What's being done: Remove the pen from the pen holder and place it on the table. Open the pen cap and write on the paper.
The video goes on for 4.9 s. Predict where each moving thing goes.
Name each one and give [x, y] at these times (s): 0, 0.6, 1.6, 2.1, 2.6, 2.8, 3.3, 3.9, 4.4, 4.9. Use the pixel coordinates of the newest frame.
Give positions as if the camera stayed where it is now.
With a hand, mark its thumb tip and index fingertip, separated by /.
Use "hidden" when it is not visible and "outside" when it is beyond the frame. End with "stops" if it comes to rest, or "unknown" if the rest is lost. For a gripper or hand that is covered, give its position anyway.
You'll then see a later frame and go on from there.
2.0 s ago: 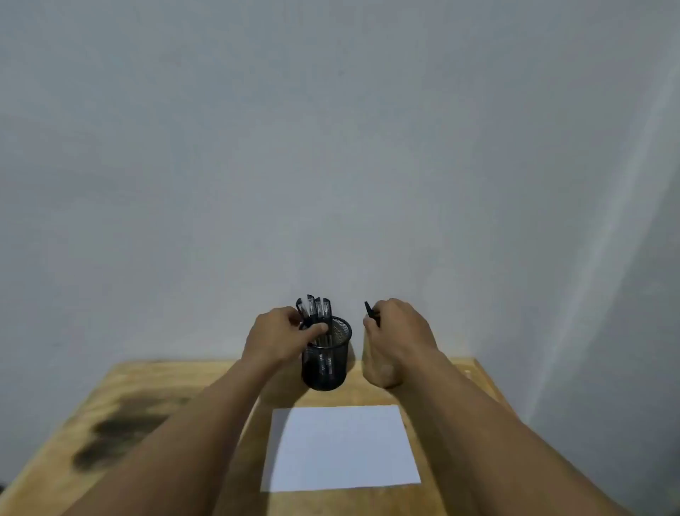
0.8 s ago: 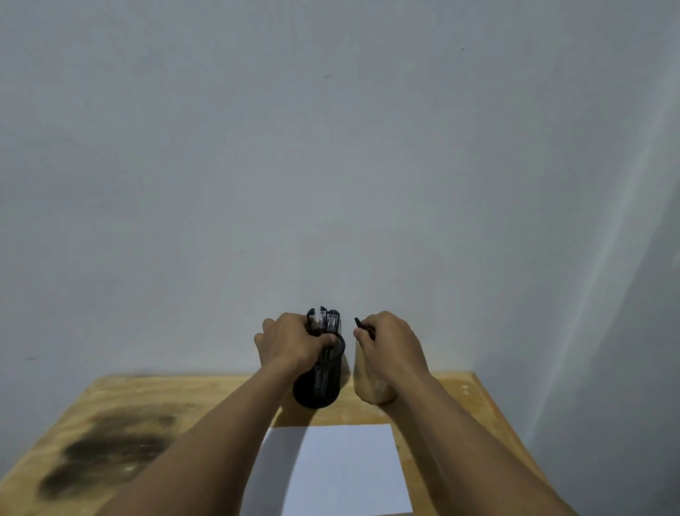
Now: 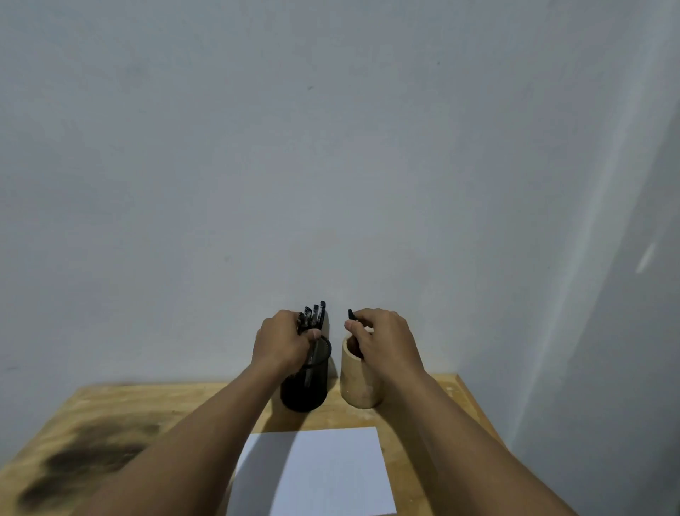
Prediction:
bunch of clear gel pens: [312, 332] [109, 346] outside outside outside stops
black ballpoint pen: [355, 323] [309, 303] outside outside [173, 467] [180, 446] [248, 410] [314, 401] [322, 403] [324, 438]
black pen cap: hidden hidden hidden hidden hidden hidden hidden [249, 414] [233, 412] [259, 426]
left hand: [317, 328]/[310, 337] [247, 286]/[242, 287] [133, 479]/[101, 470] [132, 482]/[116, 442] [149, 456]/[179, 441] [159, 440]/[174, 434] [204, 406]/[214, 391] [248, 411]/[251, 421] [219, 412]/[226, 412] [249, 424]/[252, 424]
right hand: [351, 318]/[346, 323] [309, 267]/[308, 258] [158, 455]/[183, 444] [142, 493]/[170, 490] [188, 472]/[193, 479] [188, 451]/[195, 458] [268, 395]/[248, 409] [282, 396]/[277, 413] [303, 394]/[296, 403] [298, 439]/[294, 447]

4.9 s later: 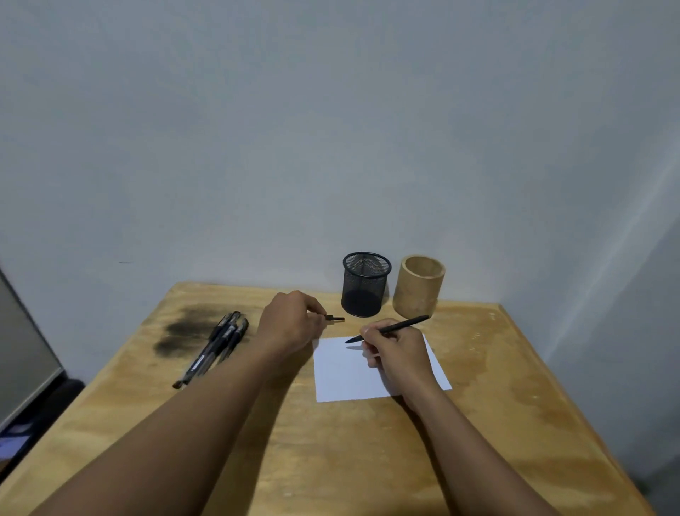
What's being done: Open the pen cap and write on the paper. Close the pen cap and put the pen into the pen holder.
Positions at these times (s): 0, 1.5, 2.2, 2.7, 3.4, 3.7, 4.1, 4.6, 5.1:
black ballpoint pen: [388, 330] [363, 327] [367, 329] [370, 327] [380, 313] [392, 309] [399, 307] [406, 299] [410, 291]
black pen cap: [331, 318] [333, 325] [333, 325] [333, 325] [333, 325] [337, 325] [338, 312] [361, 304] hidden
left hand: [323, 316]/[324, 317] [325, 375]/[317, 331] [324, 375]/[319, 333] [325, 374]/[319, 332] [322, 363]/[319, 330] [324, 317]/[329, 313] [328, 309]/[337, 310] [352, 302]/[359, 301] [359, 288]/[365, 289]
right hand: [366, 329]/[363, 334] [340, 330]/[343, 336] [346, 333]/[347, 337] [349, 330]/[351, 335] [356, 309]/[353, 317] [373, 304]/[370, 309] [381, 300]/[378, 303] [384, 294]/[384, 297] [389, 286]/[392, 289]

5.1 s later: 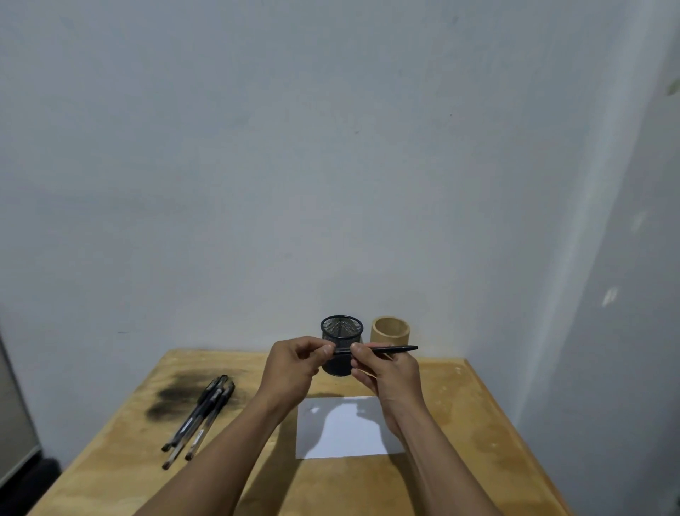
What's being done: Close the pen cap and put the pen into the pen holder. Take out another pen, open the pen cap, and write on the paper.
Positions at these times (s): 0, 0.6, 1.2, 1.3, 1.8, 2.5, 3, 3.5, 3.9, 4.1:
black ballpoint pen: [374, 350] [367, 349] [393, 324] [406, 322] [402, 305] [389, 323] [382, 321] stops
clear gel pen with black grip: [208, 423] [208, 423] [208, 423] [208, 423] [208, 423] [208, 423] [208, 423] [207, 424] [222, 421] [239, 391]
left hand: [330, 349]/[334, 350] [327, 345]/[333, 347] [375, 353]/[369, 350] [389, 362]/[373, 349] [395, 355]/[374, 333] [387, 355]/[366, 335] [265, 392]/[255, 370] [196, 441]/[188, 433] [200, 434]/[201, 432] [208, 396]/[210, 387]
right hand: [354, 346]/[358, 349] [370, 350]/[370, 350] [395, 331]/[390, 328] [405, 315]/[401, 314] [404, 300]/[403, 296] [396, 312]/[392, 307] [299, 353]/[293, 352] [224, 413]/[207, 409] [234, 407]/[227, 414] [254, 390]/[243, 393]

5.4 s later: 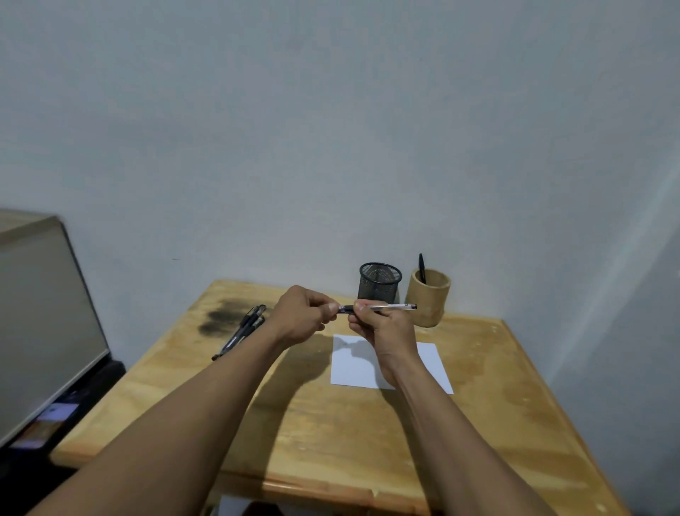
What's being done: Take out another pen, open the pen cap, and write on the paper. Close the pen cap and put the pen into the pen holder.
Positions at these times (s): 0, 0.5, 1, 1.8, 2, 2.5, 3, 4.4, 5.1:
clear gel pen with black grip: [375, 307] [384, 308] [388, 317] [382, 332] [384, 331] [374, 337] [372, 339] [383, 337] [398, 321]
clear pen cap with black clip: [340, 310] [347, 309] [333, 314] [345, 323] stops
left hand: [332, 305]/[338, 311] [340, 306]/[345, 313] [324, 309]/[333, 309] [332, 333]/[331, 326] [331, 355]/[331, 333] [330, 364]/[332, 332] [328, 363]/[333, 332] [329, 364]/[333, 332] [342, 317]/[340, 317]
right hand: [355, 307]/[353, 307] [362, 306]/[360, 306] [366, 315]/[364, 321] [363, 329]/[357, 334] [364, 330]/[359, 333] [351, 337]/[354, 345] [349, 341]/[354, 346] [359, 342]/[364, 344] [384, 314]/[381, 319]

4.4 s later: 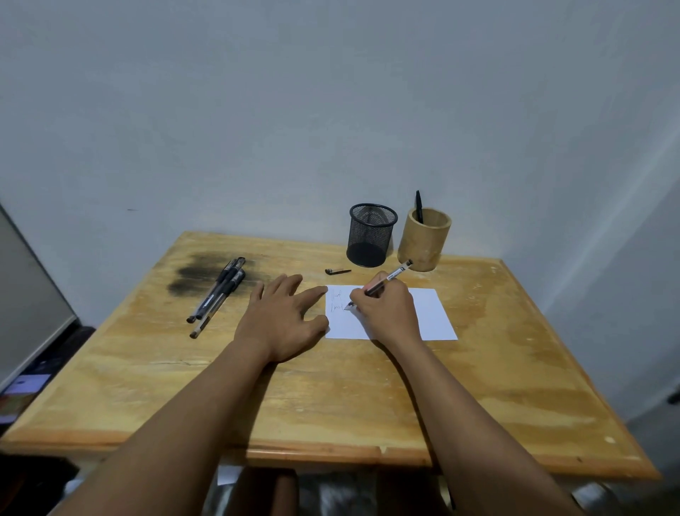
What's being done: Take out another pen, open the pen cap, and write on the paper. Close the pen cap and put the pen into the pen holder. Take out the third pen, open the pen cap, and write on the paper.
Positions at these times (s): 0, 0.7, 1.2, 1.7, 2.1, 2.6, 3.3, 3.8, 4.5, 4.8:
clear gel pen with black grip: [379, 284] [397, 267] [409, 256] [412, 245] [412, 248] [390, 242] [400, 179] [371, 212] [368, 218] [368, 218]
clear pen cap with black clip: [337, 271] [340, 272] [353, 259] [369, 249] [371, 248] hidden hidden hidden hidden hidden
left hand: [323, 316]/[325, 283] [332, 265]/[331, 266] [344, 260]/[347, 259] [360, 249]/[366, 248] [360, 247]/[367, 246] [358, 223]/[365, 224] [378, 248]/[355, 217] [375, 247]/[358, 223] [263, 287]/[251, 263] [218, 320]/[207, 306]
right hand: [354, 291]/[360, 293] [381, 259]/[378, 265] [394, 250]/[392, 252] [394, 241]/[396, 242] [394, 242]/[394, 243] [400, 248]/[399, 238] [400, 174]/[402, 171] [385, 194]/[386, 189] [274, 258]/[269, 249] [249, 292]/[227, 281]

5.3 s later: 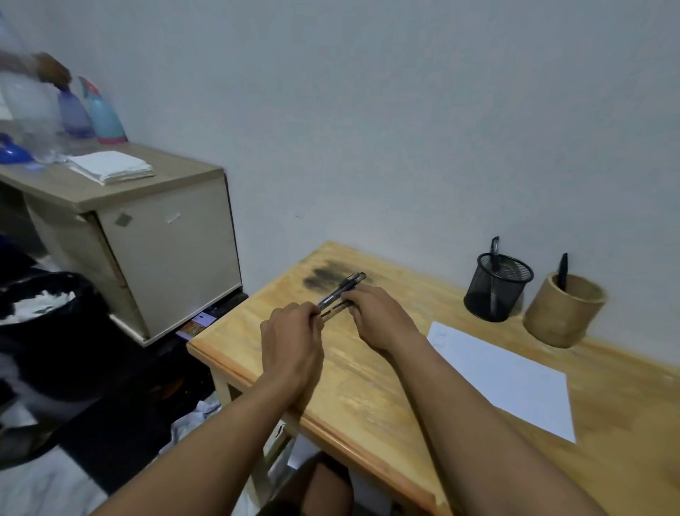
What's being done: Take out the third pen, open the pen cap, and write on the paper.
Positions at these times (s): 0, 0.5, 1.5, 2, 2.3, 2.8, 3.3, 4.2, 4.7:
clear gel pen with black grip: [338, 309] [428, 278] [500, 306] [502, 310] [505, 306] [503, 311] [497, 310] [498, 312] [524, 313]
clear pen cap with black clip: hidden hidden [456, 295] [456, 299] [460, 293] [458, 297] [453, 298] [455, 299] [433, 288]
left hand: [315, 311]/[321, 313] [397, 276]/[395, 259] [450, 289]/[455, 294] [452, 290]/[455, 297] [452, 286]/[458, 289] [451, 291]/[454, 298] [446, 293]/[451, 299] [448, 293]/[452, 300] [425, 284]/[432, 290]
right hand: [352, 303]/[342, 294] [423, 283]/[422, 284] [480, 301]/[480, 300] [483, 303]/[484, 302] [480, 298]/[480, 297] [478, 303]/[479, 303] [474, 305]/[476, 303] [477, 305]/[478, 304] [498, 307]/[501, 304]

